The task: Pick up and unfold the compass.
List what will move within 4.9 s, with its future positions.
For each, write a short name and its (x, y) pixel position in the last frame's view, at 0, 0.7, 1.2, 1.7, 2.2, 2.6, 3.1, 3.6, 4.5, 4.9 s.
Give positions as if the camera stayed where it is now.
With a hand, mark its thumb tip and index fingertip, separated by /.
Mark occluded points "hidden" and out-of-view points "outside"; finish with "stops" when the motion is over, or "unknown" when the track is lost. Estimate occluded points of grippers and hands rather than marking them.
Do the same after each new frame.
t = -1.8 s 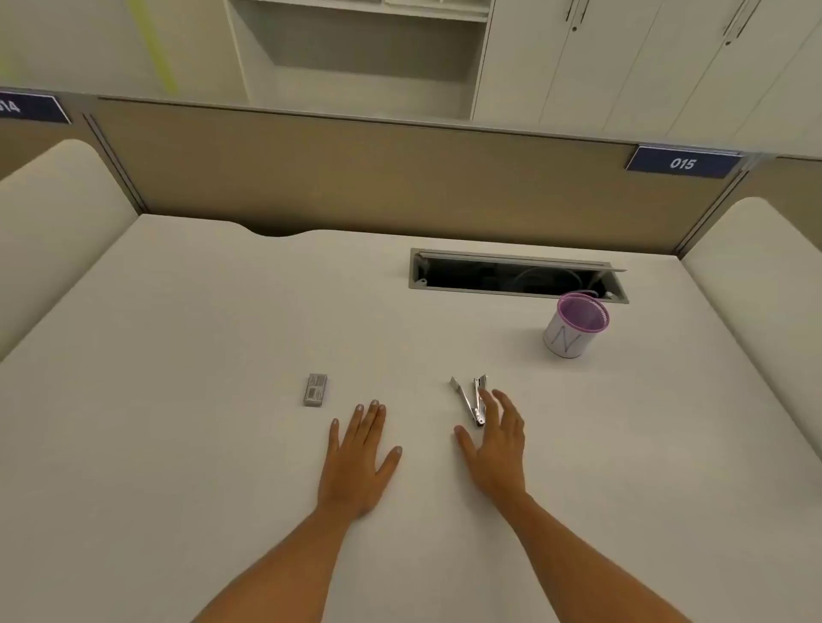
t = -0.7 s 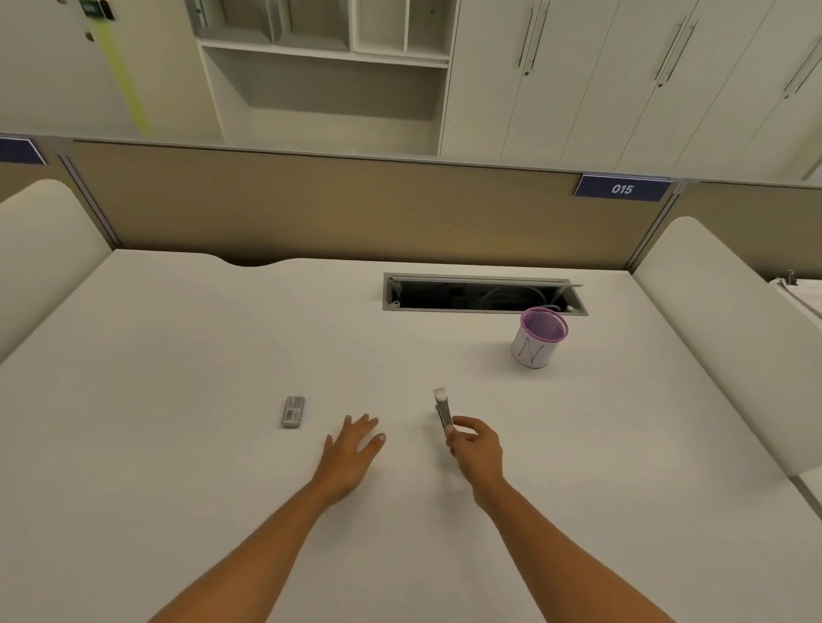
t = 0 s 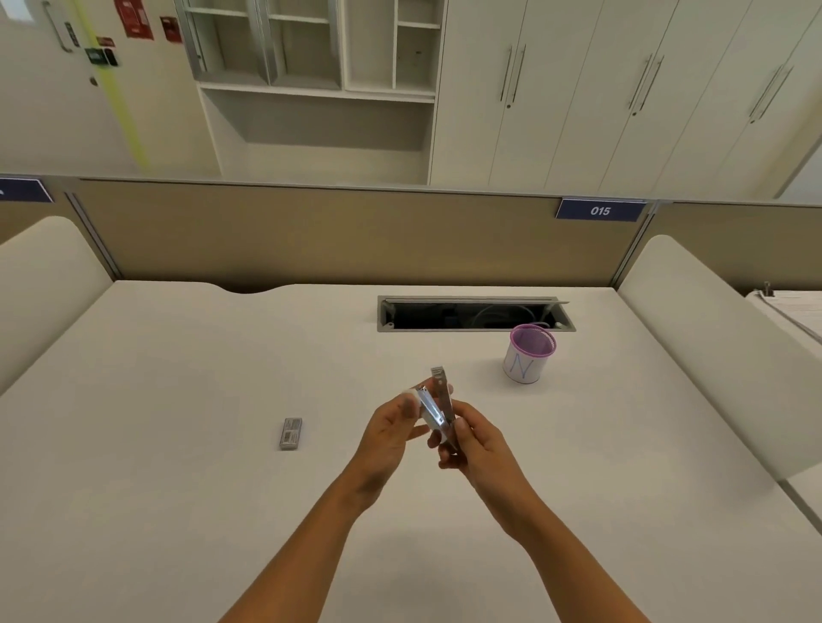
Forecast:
silver metal folding tool (stapler-like compass): (441, 412) (436, 401) (447, 402) (437, 394) (435, 392) (434, 387) (457, 380) (472, 372) (477, 359) (458, 379)
left hand: (424, 388)/(452, 383) (444, 409)/(442, 385) (448, 413)/(445, 381) (444, 404)/(440, 383) (444, 396)/(434, 383) (456, 392)/(428, 369) (444, 372)/(443, 358) (460, 365)/(458, 358) (411, 370)/(417, 380) (435, 380)/(446, 387)
right hand: (454, 415)/(428, 405) (432, 419)/(417, 407) (435, 423)/(426, 399) (435, 413)/(426, 403) (433, 411)/(422, 399) (427, 402)/(436, 380) (450, 389)/(456, 372) (465, 375)/(458, 370) (529, 331)/(521, 318) (491, 332)/(485, 316)

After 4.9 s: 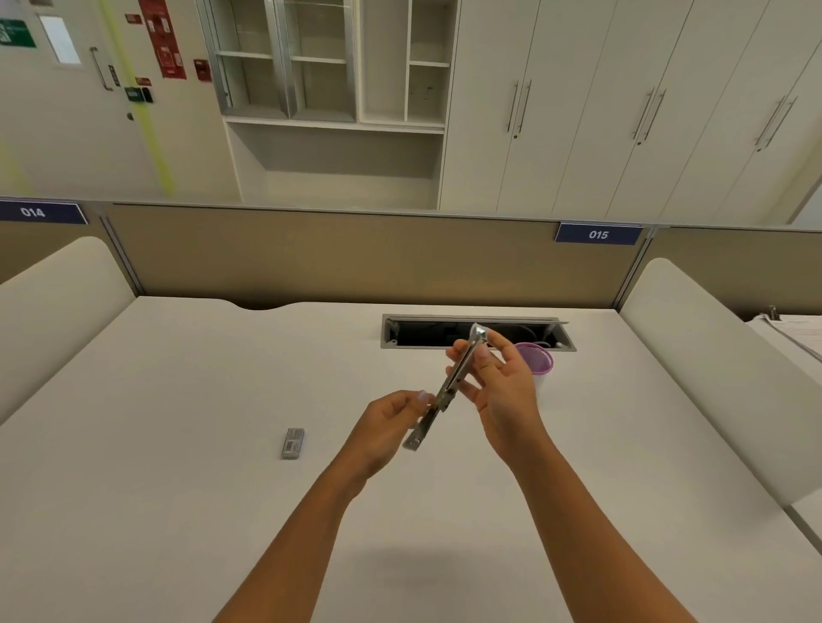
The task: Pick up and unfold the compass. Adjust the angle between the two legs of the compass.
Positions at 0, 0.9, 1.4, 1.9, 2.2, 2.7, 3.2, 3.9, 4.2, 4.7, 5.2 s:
silver metal folding tool (stapler-like compass): (447, 388) (425, 396) (404, 369) (400, 373) (401, 389) (389, 370) (381, 371) (415, 402) (432, 403) (432, 409) (435, 401)
left hand: (424, 387)/(437, 395) (408, 374)/(422, 364) (390, 364)/(414, 353) (393, 371)/(409, 361) (376, 367)/(399, 351) (315, 359)/(352, 330) (309, 370)/(349, 339) (397, 389)/(407, 410) (434, 382)/(442, 405) (433, 382)/(434, 422) (433, 385)/(443, 418)
right hand: (479, 344)/(473, 328) (421, 354)/(415, 347) (410, 369)/(396, 354) (411, 371)/(396, 358) (426, 357)/(411, 348) (454, 348)/(451, 336) (450, 358)/(449, 343) (458, 370)/(456, 359) (443, 381)/(444, 370) (443, 385)/(441, 375) (448, 378)/(447, 367)

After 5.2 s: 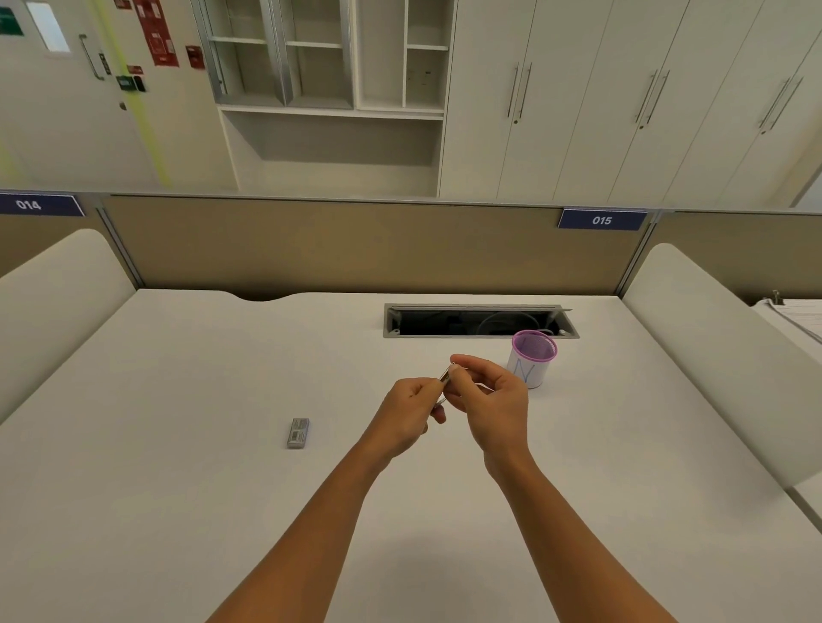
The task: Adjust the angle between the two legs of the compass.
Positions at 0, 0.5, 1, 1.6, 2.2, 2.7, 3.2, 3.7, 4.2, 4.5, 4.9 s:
silver metal folding tool (stapler-like compass): (442, 389) (428, 423) (431, 415) (424, 411) (432, 391) (421, 427) (432, 422) (431, 415) (415, 414) (413, 418) (440, 402)
left hand: (439, 374)/(450, 406) (445, 376)/(469, 386) (444, 383)/(455, 359) (436, 355)/(453, 380) (436, 352)/(448, 382) (443, 375)/(453, 403) (447, 386)/(457, 360) (450, 403)/(437, 350) (436, 380)/(451, 377) (430, 376)/(444, 385) (450, 403)/(445, 402)
right hand: (455, 366)/(453, 355) (468, 362)/(468, 351) (463, 346)/(462, 335) (448, 351)/(449, 340) (447, 351)/(444, 341) (451, 356)/(449, 347) (453, 348)/(450, 343) (455, 342)/(452, 336) (451, 353)/(448, 341) (454, 360)/(444, 349) (489, 370)/(445, 363)

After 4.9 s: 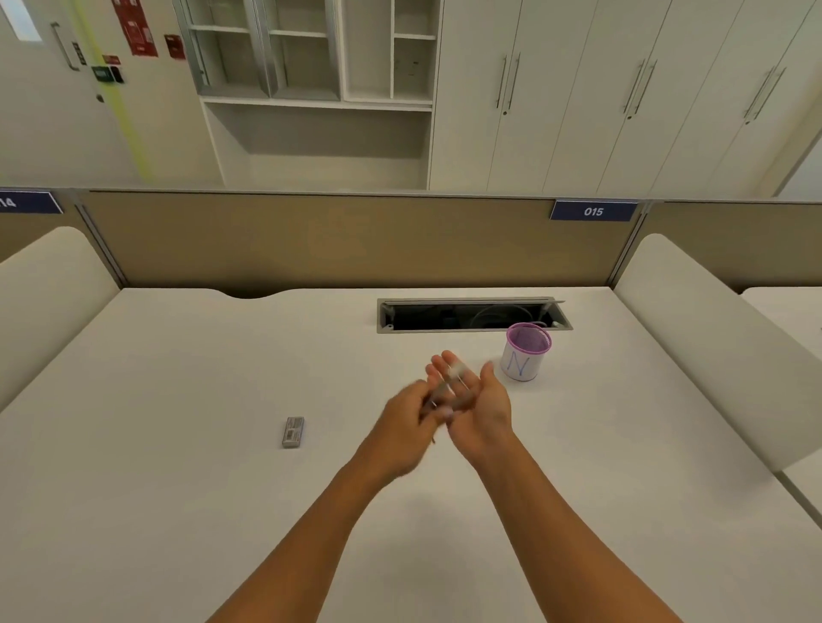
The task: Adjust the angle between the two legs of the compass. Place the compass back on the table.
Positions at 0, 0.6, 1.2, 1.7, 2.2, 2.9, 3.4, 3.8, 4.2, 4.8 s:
silver metal folding tool (stapler-like compass): (438, 398) (429, 402) (398, 402) (398, 405) (394, 404) (396, 416) (395, 424) (393, 423) (475, 430) (411, 452)
left hand: (448, 399)/(442, 398) (445, 399)/(444, 407) (392, 360)/(419, 366) (387, 362)/(416, 371) (387, 363)/(416, 371) (387, 368)/(419, 376) (385, 370)/(415, 383) (401, 374)/(423, 392) (460, 440)/(452, 434) (424, 429)/(420, 443)
right hand: (486, 364)/(442, 358) (500, 372)/(450, 355) (417, 341)/(413, 310) (398, 359)/(389, 327) (432, 347)/(410, 337) (412, 350)/(395, 325) (423, 355)/(405, 333) (455, 403)/(417, 399) (442, 454)/(442, 441) (465, 455)/(449, 454)

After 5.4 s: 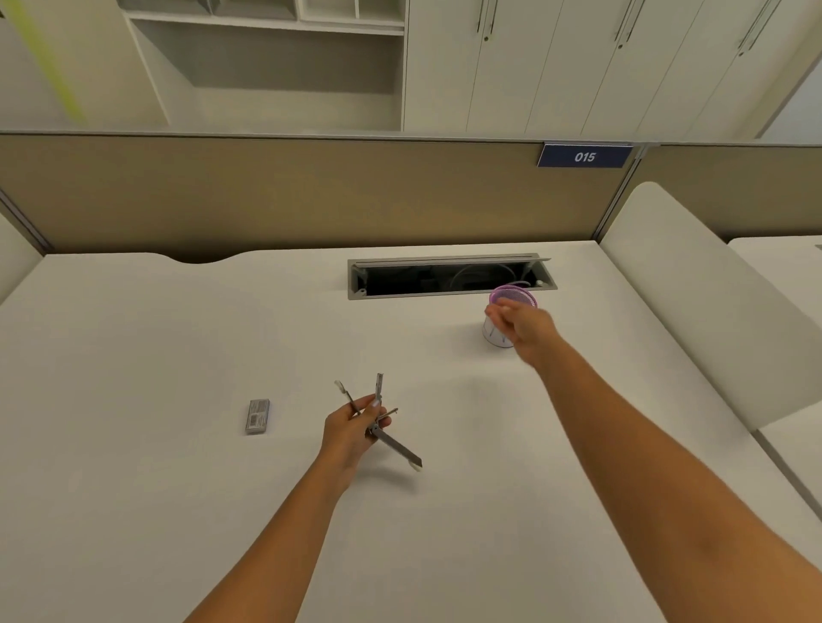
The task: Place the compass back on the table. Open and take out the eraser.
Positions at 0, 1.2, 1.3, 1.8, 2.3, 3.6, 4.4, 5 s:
silver metal folding tool (stapler-like compass): (378, 425) (392, 419) (392, 422) (398, 439) (404, 434) stops
small grey-white printed box: (257, 416) (257, 416) (257, 416) (257, 416) (257, 416) (313, 480) (314, 491) (320, 494)
left hand: (378, 406)/(381, 402) (391, 401)/(392, 397) (391, 404)/(392, 401) (398, 420)/(388, 436) (383, 427)/(372, 440) (299, 505)/(309, 479) (304, 520)/(311, 499) (291, 519)/(308, 504)
right hand: (500, 312)/(497, 305) (390, 432)/(401, 420) (384, 459)/(400, 428) (422, 449)/(415, 443) (424, 443)/(419, 431) (351, 486)/(351, 439) (326, 493)/(313, 462) (332, 496)/(324, 473)

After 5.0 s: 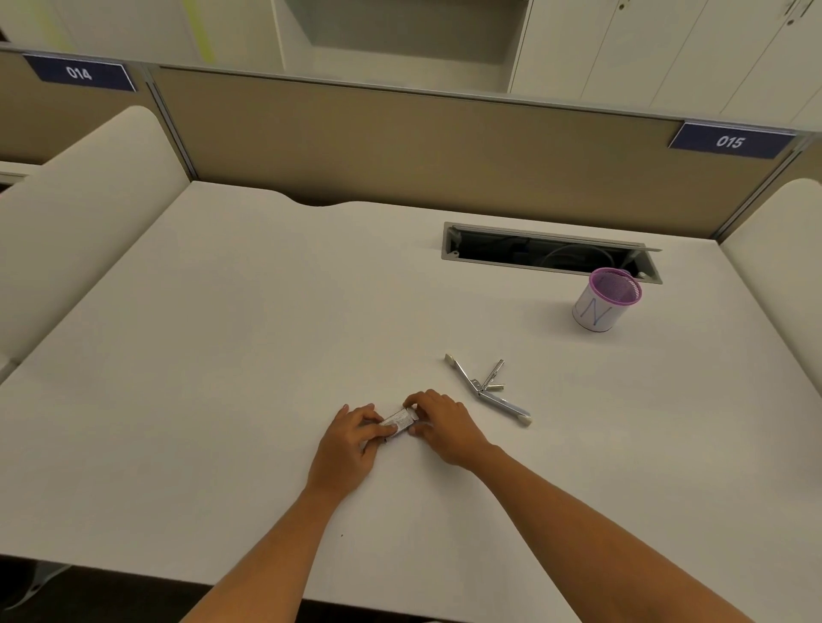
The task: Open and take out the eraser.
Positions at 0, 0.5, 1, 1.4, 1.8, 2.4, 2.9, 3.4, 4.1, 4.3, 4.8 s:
left hand: (373, 437)/(389, 427) (391, 436)/(389, 428) (383, 435)/(385, 427) stops
right hand: (411, 426)/(406, 405) (417, 435)/(417, 417) (423, 423)/(420, 413) (421, 420)/(416, 416) (414, 416)/(419, 421) (416, 417)/(418, 423) (443, 408)/(443, 420) (434, 415)/(426, 413) (415, 419)/(415, 415) (413, 419)/(414, 415) (407, 419)/(404, 414)

